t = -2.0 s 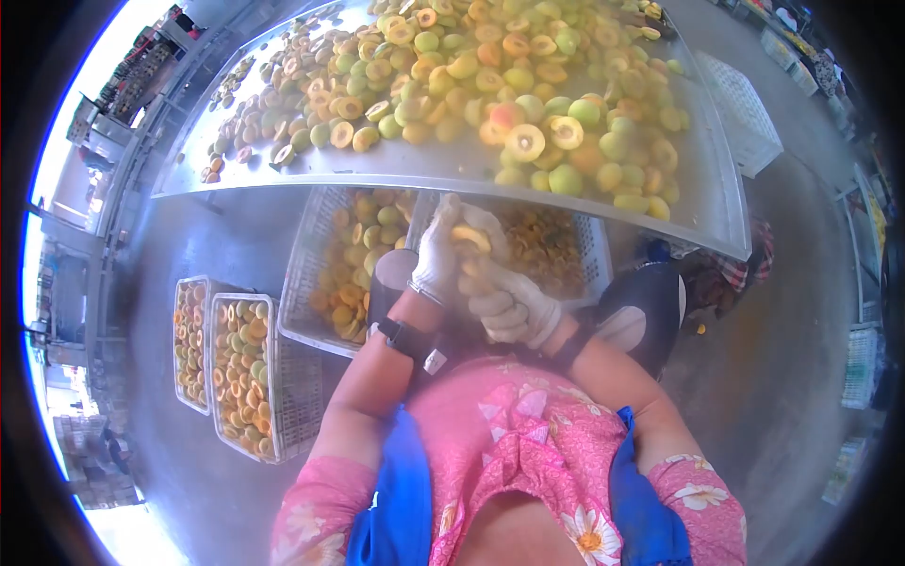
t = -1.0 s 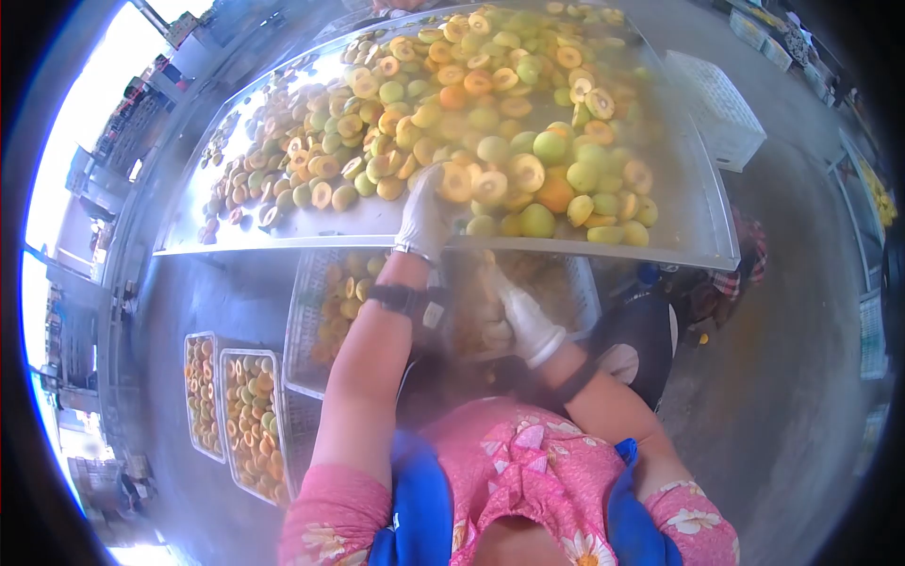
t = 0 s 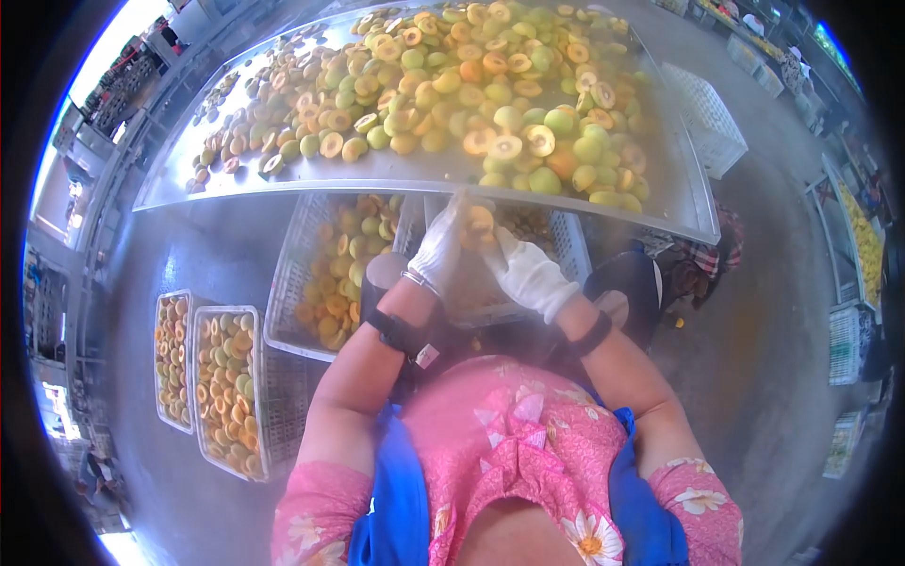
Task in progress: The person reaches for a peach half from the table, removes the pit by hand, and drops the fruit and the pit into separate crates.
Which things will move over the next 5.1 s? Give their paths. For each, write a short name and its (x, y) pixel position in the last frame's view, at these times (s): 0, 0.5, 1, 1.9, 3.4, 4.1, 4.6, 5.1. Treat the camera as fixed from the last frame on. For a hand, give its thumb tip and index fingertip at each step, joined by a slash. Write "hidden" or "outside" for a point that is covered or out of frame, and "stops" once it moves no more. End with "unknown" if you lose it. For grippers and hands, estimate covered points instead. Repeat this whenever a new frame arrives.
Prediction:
yellow-orange peach half: (478, 222) (463, 218) (469, 242) (386, 221) hidden hidden hidden hidden
yellow peach half: (505, 147) (505, 147) (505, 147) (505, 147) (466, 209) (477, 235) (470, 240) (472, 251)
left hand: (461, 193)/(484, 204) (440, 204)/(463, 201) (455, 202)/(475, 229) (372, 192)/(385, 191) (443, 196)/(463, 184) (470, 207)/(485, 219) (454, 200)/(477, 223) (462, 209)/(480, 240)
right hand: (483, 248)/(492, 235) (467, 246)/(464, 242) (469, 267)/(459, 271) (505, 238)/(487, 259) (479, 232)/(488, 232) (473, 263)/(474, 254) (473, 266)/(460, 282) (475, 271)/(465, 287)

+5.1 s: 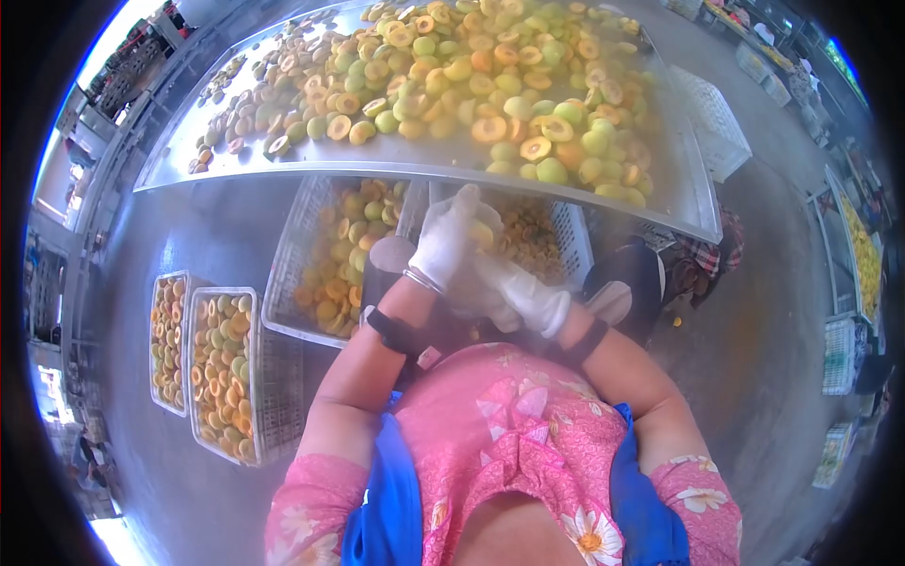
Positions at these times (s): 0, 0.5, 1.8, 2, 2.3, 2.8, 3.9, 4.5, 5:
small pitting knife with wooden handle: hidden hidden (531, 178) (528, 184) (524, 184) (522, 195) hidden (511, 217) (539, 190)
orange peach half: (489, 129) (489, 129) (504, 126) (499, 137) (495, 173) (504, 183) (505, 201) hidden hidden
left hand: (474, 191)/(490, 223) (463, 187)/(484, 213) (505, 123)/(492, 119) (491, 128)/(497, 124) (482, 152)/(491, 151) (501, 165)/(509, 165) (500, 165)/(511, 189) (405, 162)/(392, 159) (520, 170)/(491, 150)
right hand: (484, 253)/(472, 270) (477, 245)/(471, 280) (544, 180)/(519, 199) (543, 180)/(517, 202) (527, 192)/(510, 207) (520, 203)/(514, 206) (509, 214)/(496, 246) (522, 211)/(508, 236) (546, 188)/(525, 211)

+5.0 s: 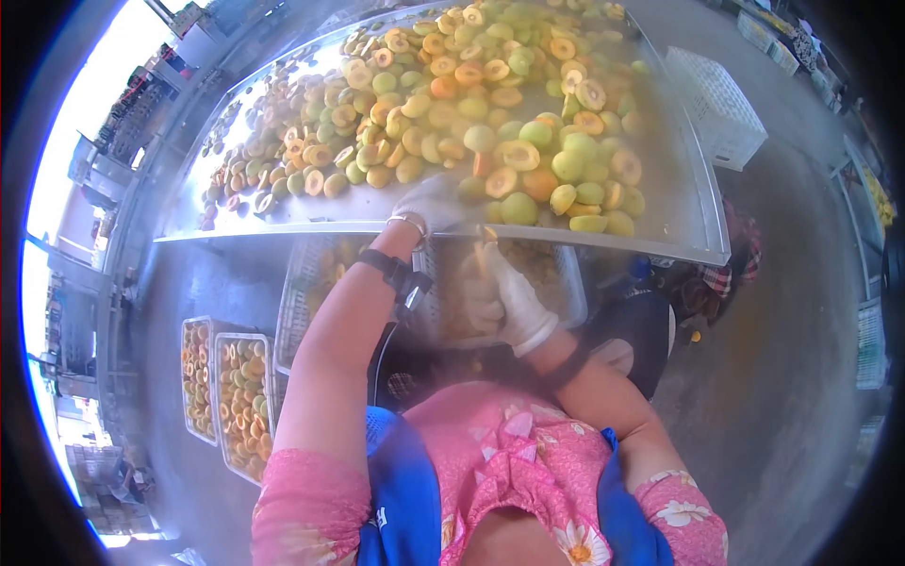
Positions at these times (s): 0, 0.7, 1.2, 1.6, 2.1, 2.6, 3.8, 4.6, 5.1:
small pitting knife with wooden handle: (485, 246) (456, 256) (457, 266) (448, 278) (435, 292) (423, 308) (459, 250) (458, 266) hidden
yellow-green peach half: (449, 230) (433, 246) (439, 259) (443, 262) (441, 277) (380, 276) hidden hidden hidden
yellow-green peach half: (472, 188) (472, 188) (472, 188) (472, 188) (472, 188) (472, 188) (436, 223) (448, 249) (450, 250)
left hand: (477, 216)/(450, 195) (411, 239)/(434, 217) (409, 234)/(439, 230) (413, 223)/(448, 244) (427, 233)/(456, 263) (356, 241)/(379, 252) (422, 212)/(437, 202) (424, 228)/(449, 227) (415, 226)/(442, 234)
right hand: (494, 242)/(471, 272) (456, 266)/(452, 283) (447, 279)/(449, 275) (448, 287)/(448, 280) (447, 294)/(440, 308) (445, 301)/(430, 326) (461, 261)/(456, 276) (452, 271)/(450, 267) (448, 273)/(442, 278)

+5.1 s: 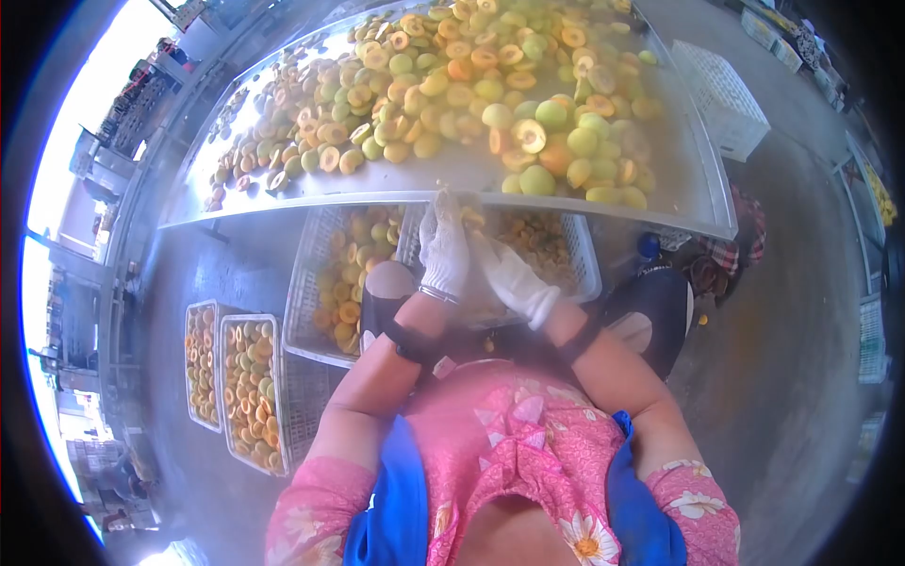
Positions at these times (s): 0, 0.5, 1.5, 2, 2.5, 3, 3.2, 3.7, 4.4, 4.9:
small pitting knife with wooden handle: hidden hidden hidden hidden hidden hidden (486, 267) (515, 247) (559, 217) (557, 213)
yellow-green peach half: (471, 218) (478, 215) (472, 222) (468, 233) (417, 237) (374, 241) hidden hidden hidden hidden
heap of peach halves: (431, 86) (431, 86) (431, 86) (431, 86) (431, 86) (431, 86) (431, 86) (431, 86) (437, 108) (458, 122)
left hand: (439, 191)/(463, 202) (448, 194)/(471, 198) (440, 199)/(465, 205) (445, 191)/(474, 212) (480, 228)/(487, 254) (348, 212)/(374, 215) (302, 231)/(315, 227) (319, 154)/(317, 152) (403, 51)/(382, 44) (449, 63)/(441, 60)
right hand: (472, 237)/(463, 246) (476, 233)/(465, 246) (471, 241)/(466, 246) (478, 247)/(465, 267) (467, 266)/(468, 295) (465, 279)/(468, 291) (488, 279)/(497, 264) (571, 203)/(577, 188) (575, 218)/(564, 198) (572, 212)/(565, 198)

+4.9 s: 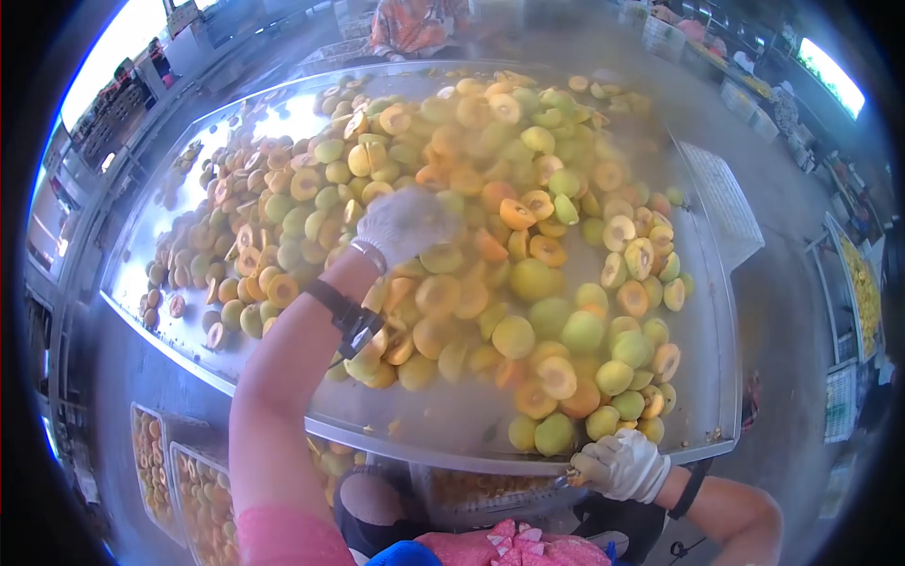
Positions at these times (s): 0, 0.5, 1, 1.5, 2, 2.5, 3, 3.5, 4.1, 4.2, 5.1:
small pitting knife with wooden handle: (570, 478) (575, 475) (574, 474) (574, 474) (545, 503) (509, 535) outside (453, 557) outside outside (465, 563)
large orange-yellow peach half: hidden hidden hidden hidden hidden (389, 437) (428, 541) (431, 558) (430, 565) (430, 565) (473, 559)
heap of peach halves: (438, 262) (469, 273) (474, 272) (502, 281) (516, 313) (442, 318) stops
left hand: (449, 225)/(435, 207) (464, 154)/(448, 132) (480, 180)/(471, 167) (504, 210)/(499, 183) (551, 303)/(551, 259) (355, 436)/(387, 404) (380, 535)/(411, 515) (399, 553)/(419, 537) (388, 556)/(431, 548) (389, 549)/(436, 549) (466, 546)/(488, 543)
right hand: (587, 476)/(582, 462) (588, 477)/(581, 462) (589, 475)/(583, 460) (590, 476)/(581, 460) (579, 477)/(585, 455) (568, 464)/(586, 448) outside/(461, 559) outside/(461, 543) outside/(439, 555) outside outside

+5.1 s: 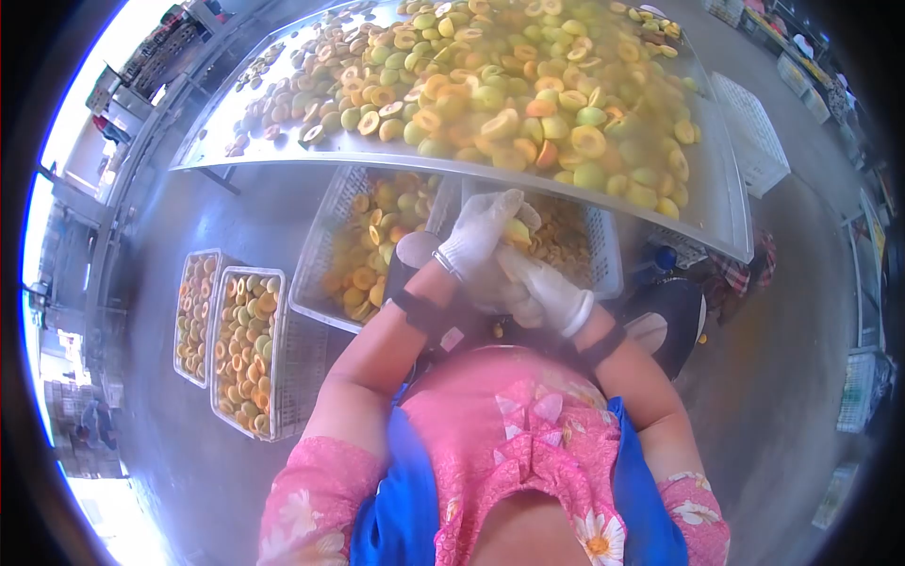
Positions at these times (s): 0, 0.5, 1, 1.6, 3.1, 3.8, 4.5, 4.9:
small pitting knife with wooden handle: (508, 231) (522, 226) (509, 220) (520, 211) hidden hidden hidden (518, 225)
yellow peach half: hidden hidden hidden (497, 178) (511, 202) (518, 210) (523, 227) (473, 204)
left hand: (513, 189)/(530, 221) (386, 150)/(395, 155) (458, 140)/(421, 133) (468, 162)/(493, 156) (495, 161)/(521, 186) (501, 169)/(524, 190) (528, 189)/(533, 222) (448, 168)/(473, 181)
right hand: (507, 249)/(499, 279) (535, 219)/(516, 244) (517, 211)/(501, 235) (519, 223)/(528, 226) (522, 222)/(506, 225) (522, 230)/(504, 240) (516, 239)/(514, 266) (531, 224)/(518, 246)

